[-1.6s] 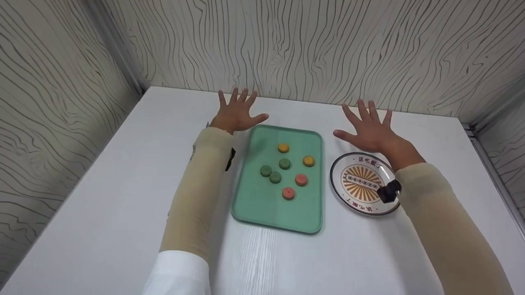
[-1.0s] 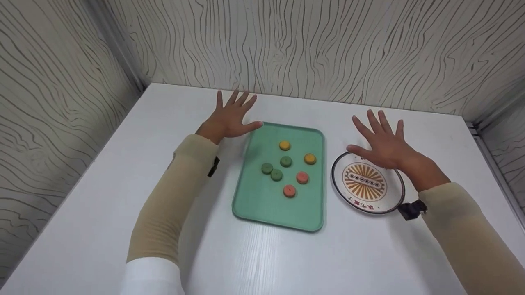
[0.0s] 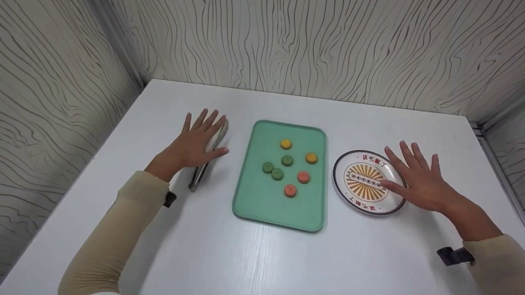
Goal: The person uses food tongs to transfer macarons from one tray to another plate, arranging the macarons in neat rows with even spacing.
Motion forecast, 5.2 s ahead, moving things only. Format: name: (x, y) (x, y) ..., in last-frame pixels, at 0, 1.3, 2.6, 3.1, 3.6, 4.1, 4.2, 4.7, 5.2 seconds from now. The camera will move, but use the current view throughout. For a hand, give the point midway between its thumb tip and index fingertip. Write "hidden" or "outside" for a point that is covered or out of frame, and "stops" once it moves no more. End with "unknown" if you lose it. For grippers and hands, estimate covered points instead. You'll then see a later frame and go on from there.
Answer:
metal food tongs: (206, 156) (206, 156) (202, 153) (202, 153) (198, 149) (195, 147) stops
left hand: (233, 141) (211, 158) (209, 160) (211, 156) (207, 155) (207, 153) stops

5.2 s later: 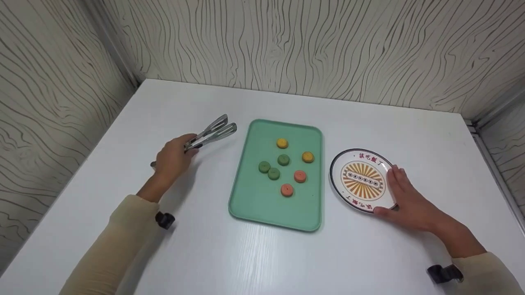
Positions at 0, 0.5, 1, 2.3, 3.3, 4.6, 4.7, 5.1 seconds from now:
metal food tongs: (192, 144) (195, 143) (202, 144) (212, 152) (218, 153) (228, 158) stops
left hand: (203, 150) (206, 150) (214, 151) (222, 161) (229, 164) (237, 168) stops

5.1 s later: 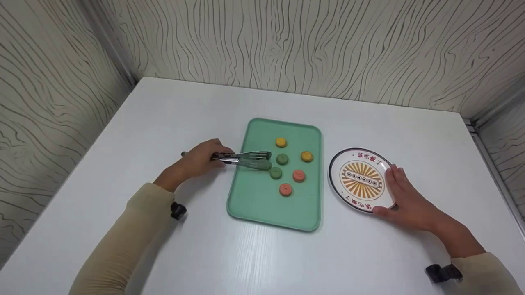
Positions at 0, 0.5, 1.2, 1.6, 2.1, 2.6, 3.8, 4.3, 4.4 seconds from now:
metal food tongs: (226, 157) (226, 157) (227, 154) (232, 153) (238, 151) (244, 150) (275, 138) (289, 136) (294, 135)
green macaron: (264, 164) (264, 163) (265, 160) (270, 159) (277, 157) (283, 157) (314, 145) (328, 143) (333, 142)
left hand: (236, 168) (236, 168) (236, 164) (241, 163) (247, 162) (253, 160) (283, 148) (296, 145) (300, 144)

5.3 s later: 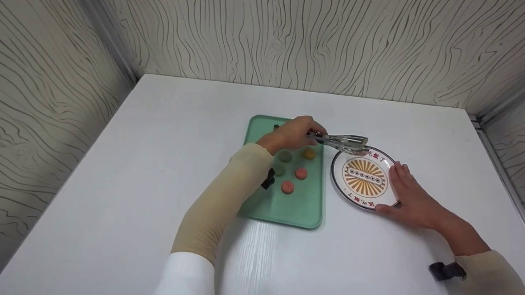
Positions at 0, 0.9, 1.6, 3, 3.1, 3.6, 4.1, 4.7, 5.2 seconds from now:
metal food tongs: (322, 138) (339, 144) (346, 149) (350, 150) (349, 150) (348, 145) (344, 140) (341, 140) (336, 144)
green macaron: (360, 147) (376, 154) (382, 160) (379, 164) stops
left hand: (327, 147) (343, 152) (351, 158) (355, 158) (355, 158) (353, 154) (350, 150) (347, 149) (342, 153)

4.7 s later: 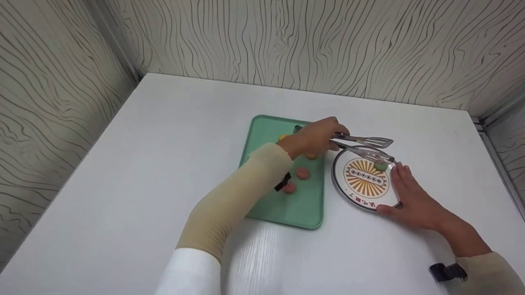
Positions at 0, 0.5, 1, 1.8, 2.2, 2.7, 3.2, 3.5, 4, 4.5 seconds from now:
metal food tongs: (343, 141) (338, 145) (329, 146) (316, 141) (307, 141) (295, 135) (285, 131) (278, 130) (267, 130) (260, 130)
left hand: (349, 151) (343, 154) (335, 155) (321, 150) (313, 151) (302, 144) (292, 141) (286, 138) (275, 138) (269, 138)

